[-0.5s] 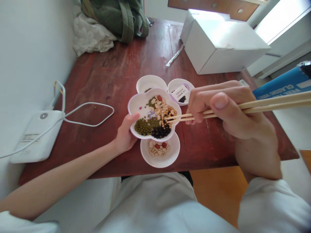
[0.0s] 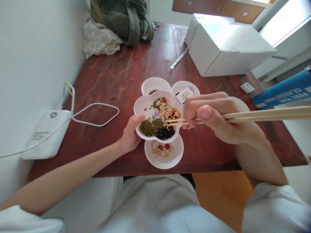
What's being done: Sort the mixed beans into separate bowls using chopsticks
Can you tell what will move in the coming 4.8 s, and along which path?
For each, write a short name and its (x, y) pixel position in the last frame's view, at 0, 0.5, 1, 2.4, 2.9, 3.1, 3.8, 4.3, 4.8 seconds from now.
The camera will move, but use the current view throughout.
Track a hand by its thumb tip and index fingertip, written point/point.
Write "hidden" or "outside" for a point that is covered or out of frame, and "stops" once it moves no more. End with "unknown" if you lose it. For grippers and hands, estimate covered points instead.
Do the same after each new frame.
flower-shaped bowl of mixed beans: (159, 116) (159, 117) (160, 116) (159, 116) (157, 115) (157, 115) (156, 123) stops
pair of wooden chopsticks: (237, 117) (234, 116) (238, 129) (233, 109) (233, 108) (233, 102) (226, 102) (214, 108) (250, 115)

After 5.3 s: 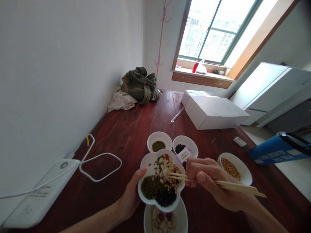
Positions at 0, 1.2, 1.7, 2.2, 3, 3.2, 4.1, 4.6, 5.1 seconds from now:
pair of wooden chopsticks: (216, 184) (218, 184) (237, 188) (218, 182) (223, 188) (231, 190) (219, 196) (222, 203) (234, 207)
pale peanut: hidden hidden (166, 198) (166, 198) (166, 198) (166, 198) (167, 194) (169, 190) (169, 192)
left hand: (150, 167)/(158, 164) (150, 167)/(161, 165) (150, 166)/(162, 169) (152, 166)/(162, 171) (152, 166)/(163, 166) (152, 165)/(163, 167) (152, 165)/(163, 168) (152, 166)/(163, 167) (151, 166)/(161, 165)
right hand: (198, 177)/(198, 191) (195, 172)/(199, 185) (226, 180)/(215, 201) (197, 173)/(198, 186) (200, 177)/(201, 192) (216, 183)/(212, 205) (200, 195)/(201, 212) (197, 196)/(202, 210) (204, 195)/(207, 213)

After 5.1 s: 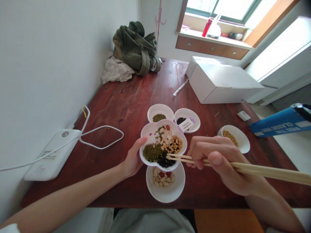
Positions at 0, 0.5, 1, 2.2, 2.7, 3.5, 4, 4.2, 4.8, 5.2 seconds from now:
pair of wooden chopsticks: (239, 168) (226, 160) (239, 164) (224, 152) (224, 156) (242, 170) (241, 166) (239, 157) (226, 155) (225, 159)
left hand: (150, 135)/(161, 135) (151, 135)/(161, 134) (150, 135)/(162, 135) (151, 136)/(162, 135) (151, 135)/(160, 133) (148, 135)/(155, 128) (150, 135)/(158, 130) (150, 135)/(158, 131) (151, 136)/(162, 136) (151, 136)/(163, 134)
right hand: (208, 157)/(206, 172) (196, 149)/(201, 168) (217, 153)/(212, 177) (209, 137)/(196, 155) (214, 143)/(194, 157) (224, 155)/(205, 167) (218, 150)/(204, 161) (220, 144)/(209, 161) (203, 141)/(199, 159) (201, 155)/(197, 160)

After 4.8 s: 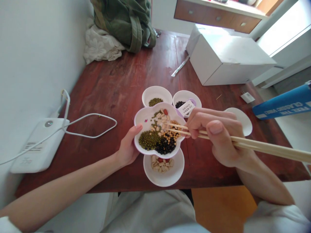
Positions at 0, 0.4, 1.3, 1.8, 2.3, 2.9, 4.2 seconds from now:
pair of wooden chopsticks: (237, 142) (236, 146) (238, 145) (235, 146) (233, 150) (237, 150) hidden
right hand: (209, 125)/(200, 145) (206, 142)/(198, 147) (222, 140)/(211, 152) (203, 129)/(199, 148) (195, 131)/(195, 150) (216, 141)/(208, 155) unknown

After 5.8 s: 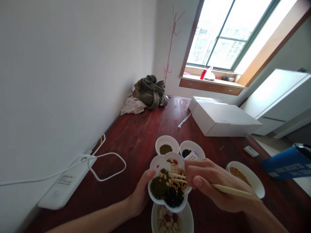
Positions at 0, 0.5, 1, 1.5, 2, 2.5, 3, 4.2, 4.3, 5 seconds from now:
pair of wooden chopsticks: (216, 187) (219, 184) (227, 182) (221, 189) (241, 211) (208, 189) (234, 199) (235, 210) (235, 214) (219, 197)
pale peanut: hidden hidden hidden hidden hidden hidden hidden (180, 213) (179, 220) hidden
left hand: (157, 167)/(168, 168) (160, 167)/(169, 169) (161, 167)/(169, 172) (160, 167)/(170, 173) (160, 167)/(171, 173) (160, 167)/(171, 172) (160, 167)/(170, 171) (161, 167)/(170, 173) (161, 167)/(170, 174) (161, 167)/(171, 171)
right hand: (191, 181)/(194, 193) (195, 176)/(200, 191) (203, 173)/(207, 187) (194, 180)/(201, 193) (244, 211)/(233, 226) (188, 172)/(190, 191) (213, 186)/(214, 210) (227, 205)/(228, 227) (236, 209)/(233, 232) (193, 180)/(198, 201)

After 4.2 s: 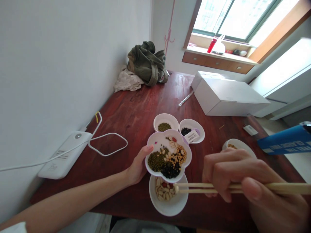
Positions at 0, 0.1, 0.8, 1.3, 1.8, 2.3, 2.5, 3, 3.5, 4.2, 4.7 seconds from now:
pair of wooden chopsticks: (242, 188) (242, 192) (221, 174) (221, 189) (218, 181) (233, 185) (218, 172) (222, 178) (215, 179) (226, 181) (217, 170)
pale peanut: (176, 189) (175, 196) hidden hidden hidden hidden hidden hidden hidden hidden hidden
right hand: (237, 185)/(228, 202) (250, 190)/(233, 207) (193, 157)/(196, 176) (182, 166)/(189, 183) (184, 160)/(193, 178) (217, 178)/(215, 196) (188, 156)/(194, 176) (187, 160)/(193, 178) (180, 161)/(188, 179) (226, 174)/(217, 193) (186, 155)/(193, 171)

